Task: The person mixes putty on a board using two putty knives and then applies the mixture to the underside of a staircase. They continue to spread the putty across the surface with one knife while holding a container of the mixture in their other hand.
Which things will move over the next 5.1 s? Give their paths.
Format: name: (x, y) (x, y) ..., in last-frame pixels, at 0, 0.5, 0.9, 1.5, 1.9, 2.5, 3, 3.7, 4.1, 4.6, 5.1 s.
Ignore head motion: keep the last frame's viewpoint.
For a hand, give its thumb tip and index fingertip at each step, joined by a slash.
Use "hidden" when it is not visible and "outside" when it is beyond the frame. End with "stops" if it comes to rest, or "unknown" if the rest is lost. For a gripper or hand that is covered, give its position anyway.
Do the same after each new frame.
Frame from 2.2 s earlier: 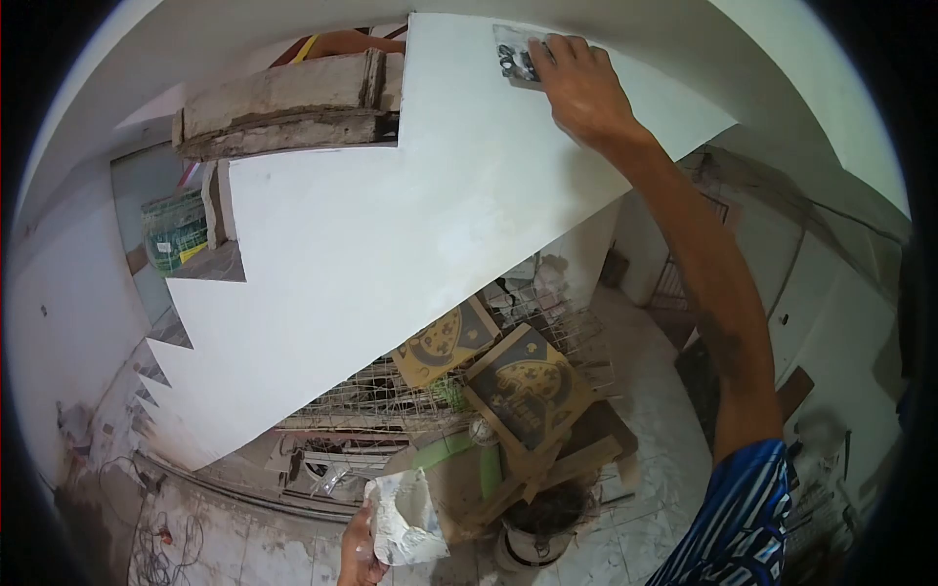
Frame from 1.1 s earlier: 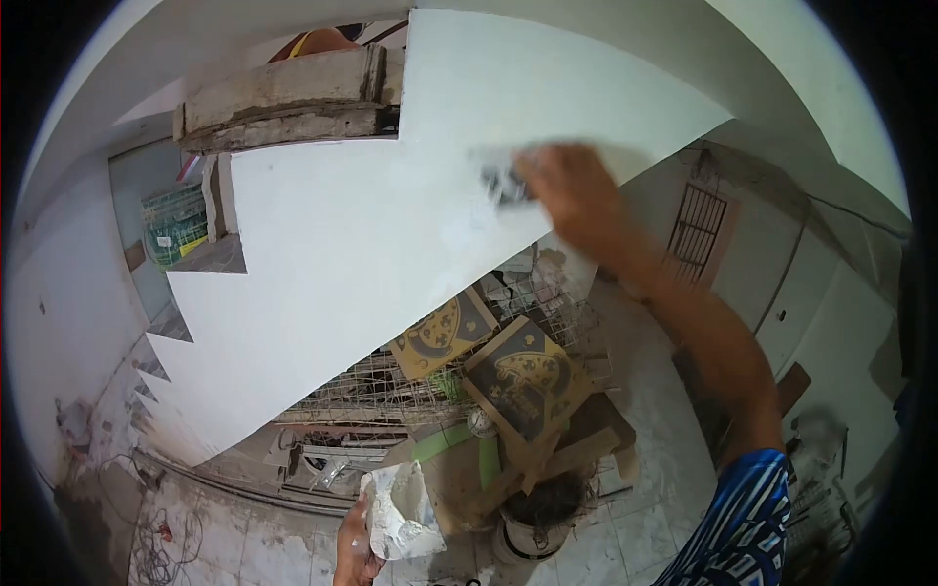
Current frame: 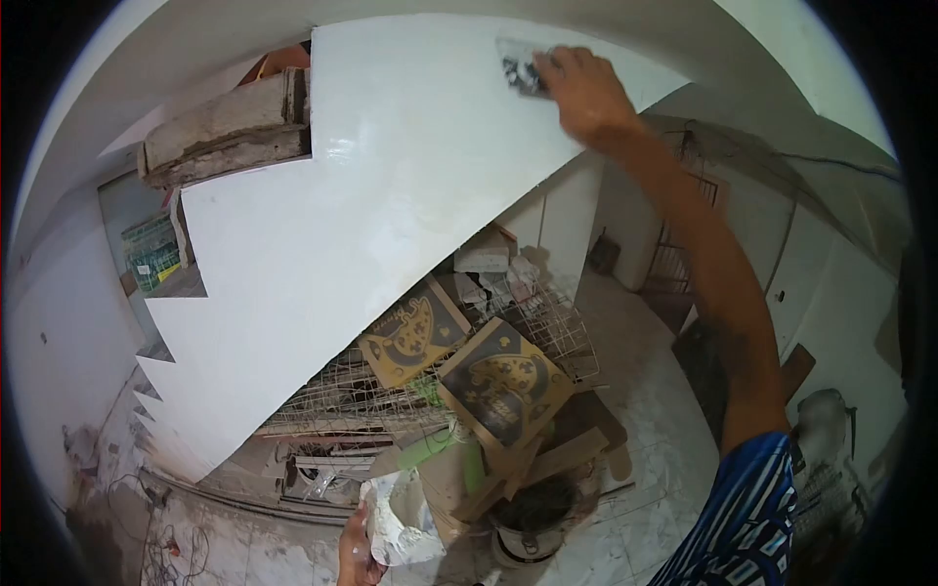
metal putty knife with dark patches: (531, 69) (513, 40) (483, 190) (618, 70) (611, 93) (622, 74) (654, 117) (632, 108) (616, 108) (651, 83) (612, 162)
wide putty knife loaded with white putty: (402, 519) (425, 525) (392, 521) (422, 508) (454, 491) (462, 492) stops
left hand: (357, 506)/(378, 496) (380, 515)/(402, 505) (366, 517)/(379, 502) (386, 500)/(401, 490) (415, 482)/(430, 473) (421, 479)/(440, 472) (422, 479)/(437, 469) (431, 470)/(444, 463) (427, 473)/(442, 466) (435, 471)/(450, 465) (430, 478)/(447, 473)
right hand: (565, 91)/(541, 61) (552, 64)/(530, 34) (515, 203)/(485, 172) (652, 101)/(631, 60) (636, 113)/(624, 81) (654, 100)/(632, 63) (674, 138)/(662, 104) (659, 128)/(643, 91) (637, 132)/(626, 98) (677, 105)/(664, 73) (638, 181)/(622, 149)

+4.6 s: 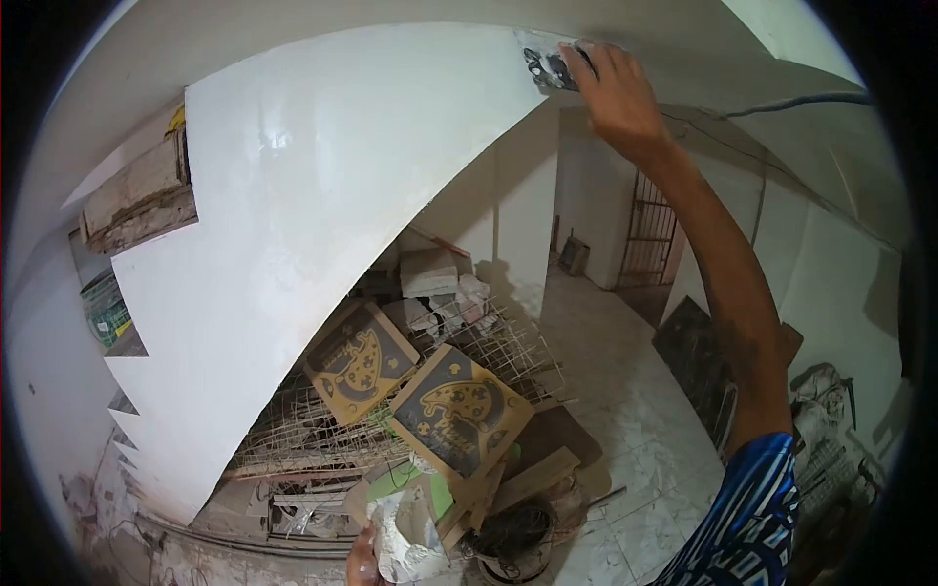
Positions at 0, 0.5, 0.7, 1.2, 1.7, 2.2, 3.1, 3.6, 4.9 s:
metal putty knife with dark patches: (554, 63) (501, 169) (467, 59) (473, 205) (467, 189) (499, 123) (433, 217) (528, 85) (529, 85)
wide putty knife loaded with white putty: (409, 536) (408, 535) (406, 538) (399, 539) (401, 542) (399, 546) stops
left hand: (370, 518)/(390, 509) (367, 524)/(389, 516) (356, 531)/(374, 511) (355, 528)/(375, 518) (358, 531)/(376, 520) (356, 535)/(376, 525) (354, 542)/(375, 529) stops
right hand: (592, 83)/(567, 46) (541, 187)/(510, 151) (523, 79)/(486, 42) (503, 223)/(473, 189) (487, 201)/(459, 178) (521, 160)/(513, 116) (450, 239)/(434, 202) (558, 111)/(547, 71) (573, 113)/(537, 70)

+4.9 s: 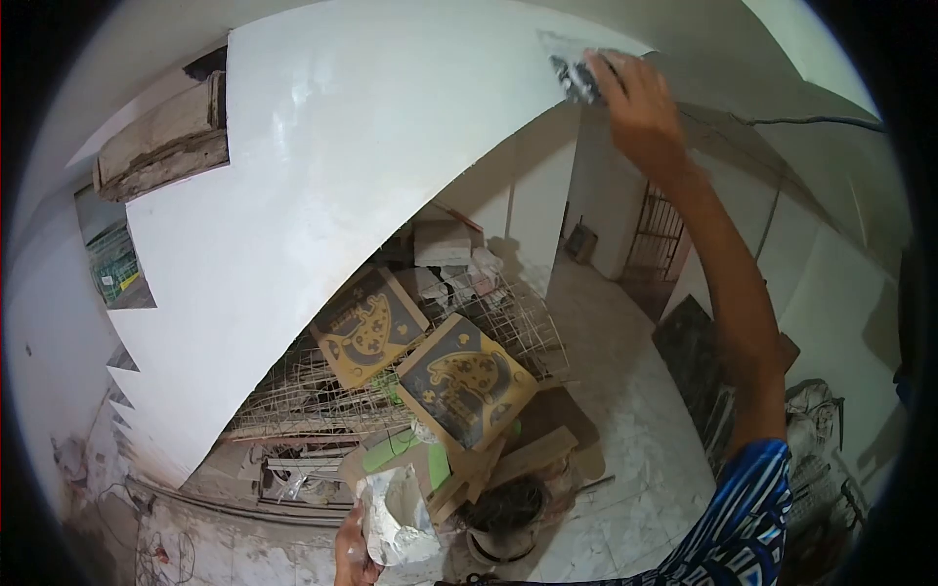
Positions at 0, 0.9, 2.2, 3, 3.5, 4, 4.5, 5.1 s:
metal putty knife with dark patches: (579, 67) (585, 58) (497, 200) (464, 134) (441, 172) (567, 66) (463, 232) (574, 71)
wide putty knife loaded with white putty: (397, 517) (404, 513) (389, 519) (388, 517) (384, 515) (378, 517) (385, 513) (384, 511)
right hand: (616, 99)/(590, 54) (623, 81)/(600, 41) (530, 212)/(501, 178) (504, 151)/(477, 112) (462, 193)/(449, 157) (582, 103)/(581, 65) (485, 253)/(461, 215) (600, 105)/(590, 66)

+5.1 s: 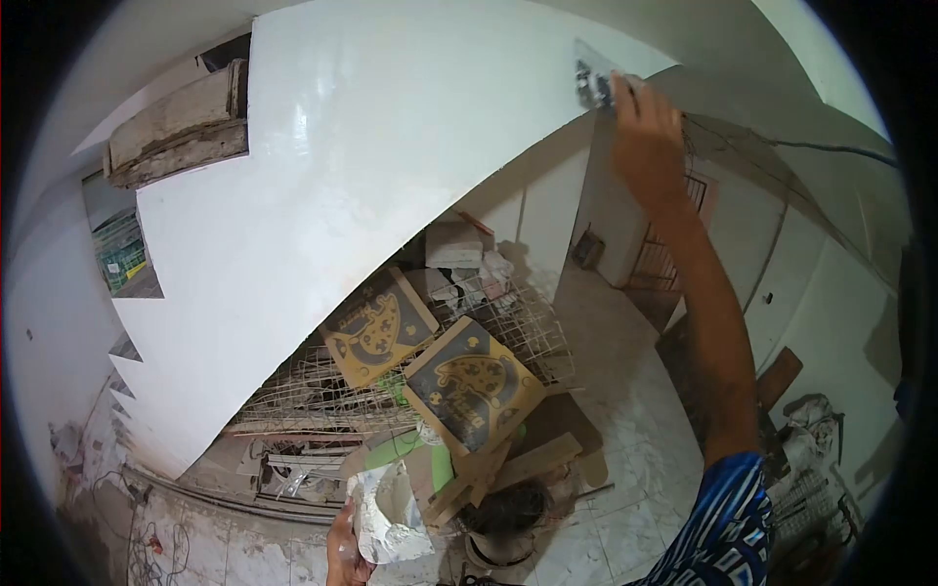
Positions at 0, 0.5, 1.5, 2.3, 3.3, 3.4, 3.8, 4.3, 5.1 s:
metal putty knife with dark patches: (601, 79) (558, 167) (580, 84) (498, 45) (455, 40) (457, 31) (479, 99) (485, 161) (513, 148)
right hand: (625, 115)/(618, 75) (587, 180)/(561, 141) (606, 117)/(590, 79) (544, 71)/(518, 33) (518, 57)/(479, 20) (512, 46)/(482, 12) (514, 117)/(493, 80) (520, 181)/(495, 138) (540, 170)/(520, 132)

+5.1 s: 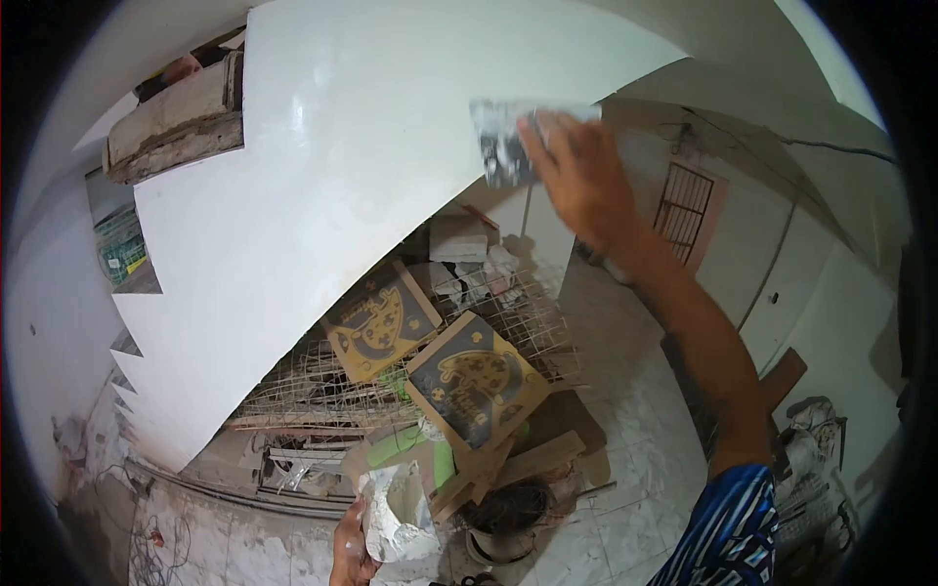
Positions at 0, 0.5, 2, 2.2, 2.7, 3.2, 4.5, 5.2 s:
metal putty knife with dark patches: (520, 141) (607, 44) (582, 157) (518, 75) (425, 8) (409, 160) (359, 559) (405, 496)
wide putty knife loaded with white putty: (397, 513) (406, 511) (409, 505) (416, 506) (385, 523) (370, 518) (334, 498) (340, 503)
left hand: (355, 496)/(379, 487) (362, 495)/(385, 486) (367, 492)/(387, 481) (369, 492)/(391, 483) (343, 512)/(366, 501) (328, 503)/(354, 493) (296, 496)/(326, 487) (293, 491)/(319, 479)
right hand: (549, 164)/(529, 124) (646, 72)/(624, 32) (613, 174)/(593, 131) (567, 94)/(544, 51) (480, 25)/outside (436, 181)/(412, 140) (403, 571)/(362, 556) (432, 499)/(420, 486)

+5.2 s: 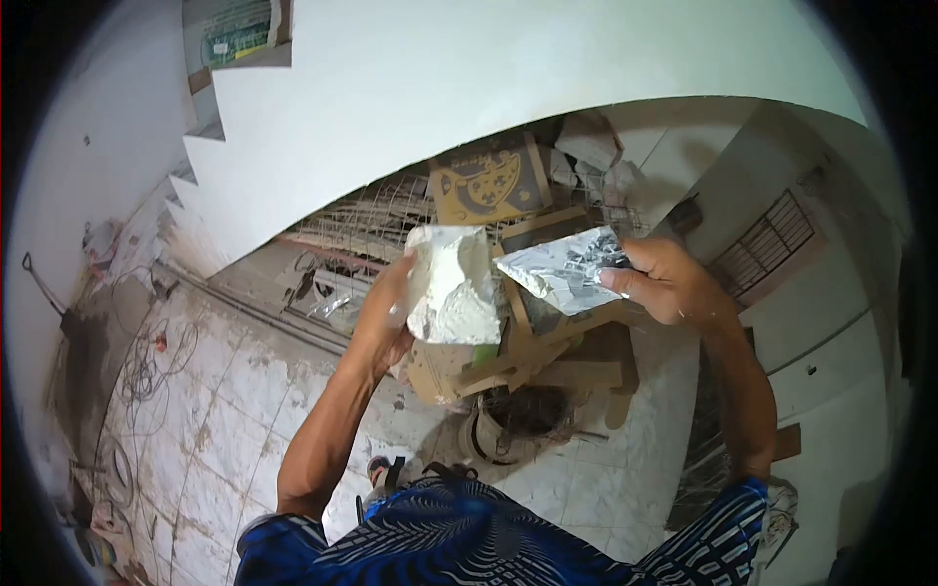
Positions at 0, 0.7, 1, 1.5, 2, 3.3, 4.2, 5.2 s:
metal putty knife with dark patches: (569, 270) outside outside outside outside outside outside outside
wide putty knife loaded with white putty: (453, 284) (442, 305) (429, 321) (417, 323) (418, 318) (422, 329) (412, 339) (430, 334)
left hand: (412, 254)/(437, 255) (403, 277)/(427, 278) (391, 291)/(416, 291) (375, 297)/(399, 297) (377, 293)/(401, 292) (384, 303)/(409, 306) (370, 312)/(398, 311) (391, 304)/(414, 307)
right hand: (602, 275)/(584, 267) outside outside outside outside outside outside (683, 1)/outside

